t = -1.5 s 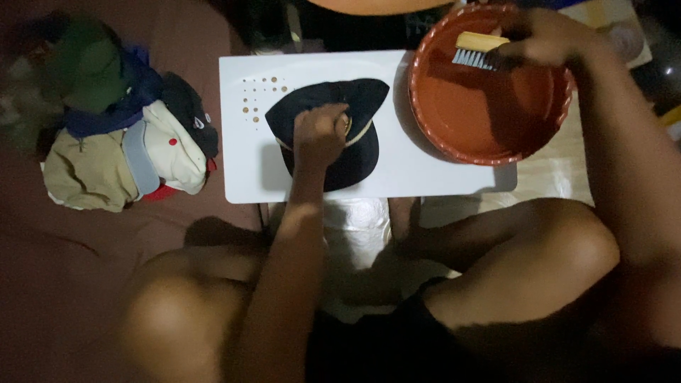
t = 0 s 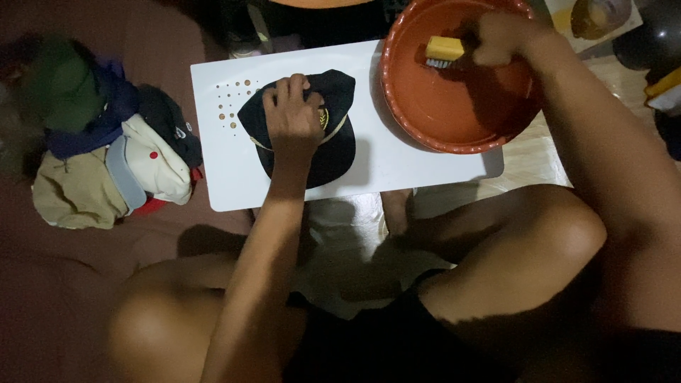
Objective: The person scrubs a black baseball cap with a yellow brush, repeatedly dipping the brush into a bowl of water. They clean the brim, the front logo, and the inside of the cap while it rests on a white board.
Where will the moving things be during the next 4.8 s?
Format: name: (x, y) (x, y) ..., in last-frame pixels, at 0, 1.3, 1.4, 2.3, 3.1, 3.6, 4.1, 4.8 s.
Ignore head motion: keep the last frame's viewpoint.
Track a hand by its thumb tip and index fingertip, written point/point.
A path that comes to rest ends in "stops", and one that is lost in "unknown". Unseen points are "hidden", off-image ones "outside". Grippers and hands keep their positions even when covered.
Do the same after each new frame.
black baseball cap: (301, 127) (295, 135) (293, 137) (283, 148) (282, 148) (284, 148) (277, 148) (283, 151)
yellow scrub brush: (449, 51) (458, 24) (463, 23) (301, 121) (309, 111) (308, 127) (295, 99) (313, 118)
left hand: (319, 102)/(320, 102) (323, 144)/(317, 141) (327, 143)/(313, 145) (317, 142)/(302, 139) (315, 143)/(301, 145) (313, 144)/(304, 148) (311, 152)/(300, 136) (315, 154)/(312, 149)
right hand: (484, 57)/(486, 54) (473, 40)/(455, 1) (485, 39)/outside (326, 135)/(305, 104) (332, 126)/(317, 100) (329, 137)/(311, 112) (320, 123)/(298, 84) (339, 128)/(306, 107)

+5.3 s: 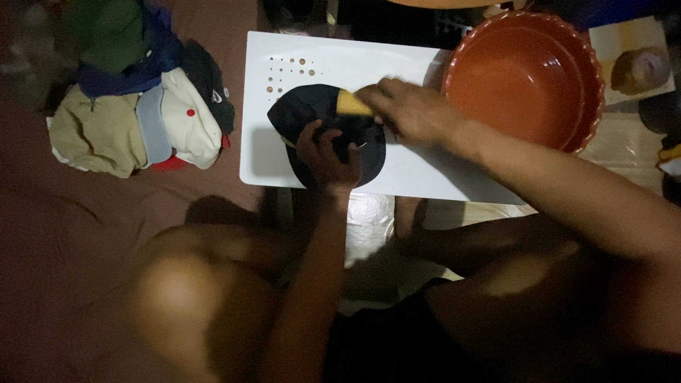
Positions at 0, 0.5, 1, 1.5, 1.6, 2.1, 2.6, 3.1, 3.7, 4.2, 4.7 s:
black baseball cap: (329, 133) (329, 133) (328, 136) (331, 135) (332, 135) (344, 128) (339, 101) (338, 132) (369, 113) (370, 104) (351, 115)
yellow scrub brush: (355, 104) (367, 79) (358, 122) (359, 84) (354, 113) (374, 92) (397, 52) (381, 96) (391, 52) (374, 103) (370, 157)
left hand: (354, 145)/(339, 134) (345, 149)/(341, 142) (344, 152)/(344, 146) (348, 150)/(348, 146) (344, 151)/(345, 145) (344, 156)/(338, 145) (294, 113)/(297, 93) (281, 107)/(315, 103) (348, 121)/(333, 119) (340, 124)/(328, 116) (306, 116)/(307, 105)
right hand: (377, 119)/(360, 97) (389, 99)/(376, 76) (379, 139)/(355, 110) (380, 109)/(365, 76) (374, 128)/(351, 101) (390, 108)/(379, 85) (409, 82)/(402, 55) (390, 105)/(389, 80) (391, 63)/(402, 49) (389, 85)/(394, 85) (386, 160)/(392, 150)

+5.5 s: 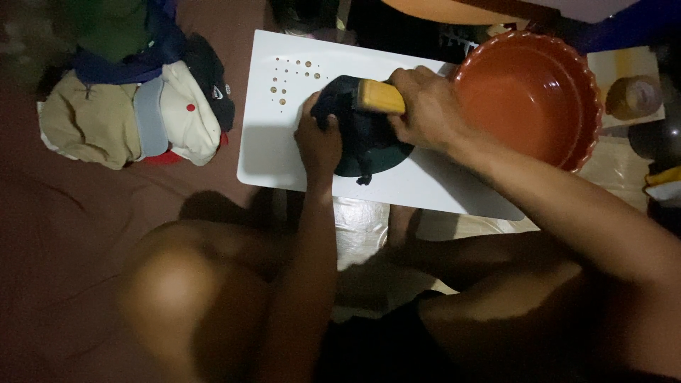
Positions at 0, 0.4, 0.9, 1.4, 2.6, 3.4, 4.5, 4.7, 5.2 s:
black baseball cap: (364, 126) (372, 128) (380, 133) (373, 122) (364, 113) (348, 107) (359, 117) stops
yellow scrub brush: (380, 98) (369, 113) (400, 52) (394, 74) (367, 180) (413, 139) (408, 164) (403, 165) (410, 152)
left hand: (330, 119)/(320, 92) (341, 125)/(334, 86) (360, 98)/(338, 76) (323, 93)/(330, 77) (362, 119)/(361, 102) (345, 120)/(363, 94) (311, 117)/(335, 110) (306, 116)/(339, 120) (322, 100)/(337, 93)
right hand: (395, 112)/(394, 89) (387, 127)/(387, 109) (414, 79)/(420, 50) (418, 67)/(416, 61) (379, 177)/(376, 162) (415, 112)/(426, 114) (403, 134)/(408, 138) (402, 135)/(401, 139) (413, 124)/(412, 127)

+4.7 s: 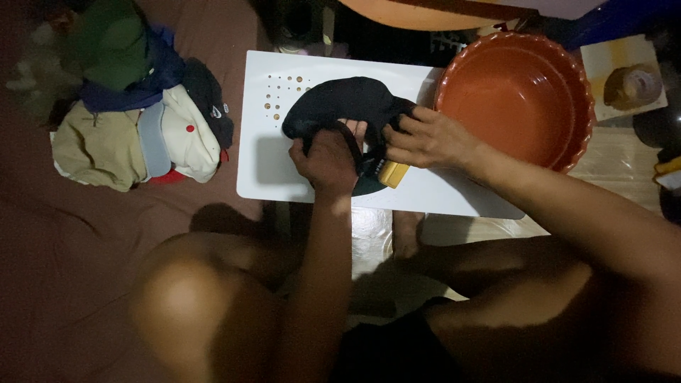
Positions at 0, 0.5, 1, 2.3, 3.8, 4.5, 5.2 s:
black baseball cap: (349, 126) (350, 127) (365, 123) (373, 142) (365, 135) stops
yellow scrub brush: (393, 171) (398, 158) (420, 124) (379, 146) (378, 126) (504, 85) (495, 89)
left hand: (295, 131)/(327, 132) (312, 113)/(327, 106) (318, 124)/(327, 125) (331, 106)/(316, 110) (327, 115)/(324, 89) (408, 177)/(387, 141) (404, 182)/(387, 144)
right hand: (389, 143)/(388, 147) (399, 131)/(398, 134) (425, 96)/(432, 96) (390, 149)/(380, 133) (401, 136)/(382, 120) (530, 102)/(517, 82) (512, 109)/(508, 86)

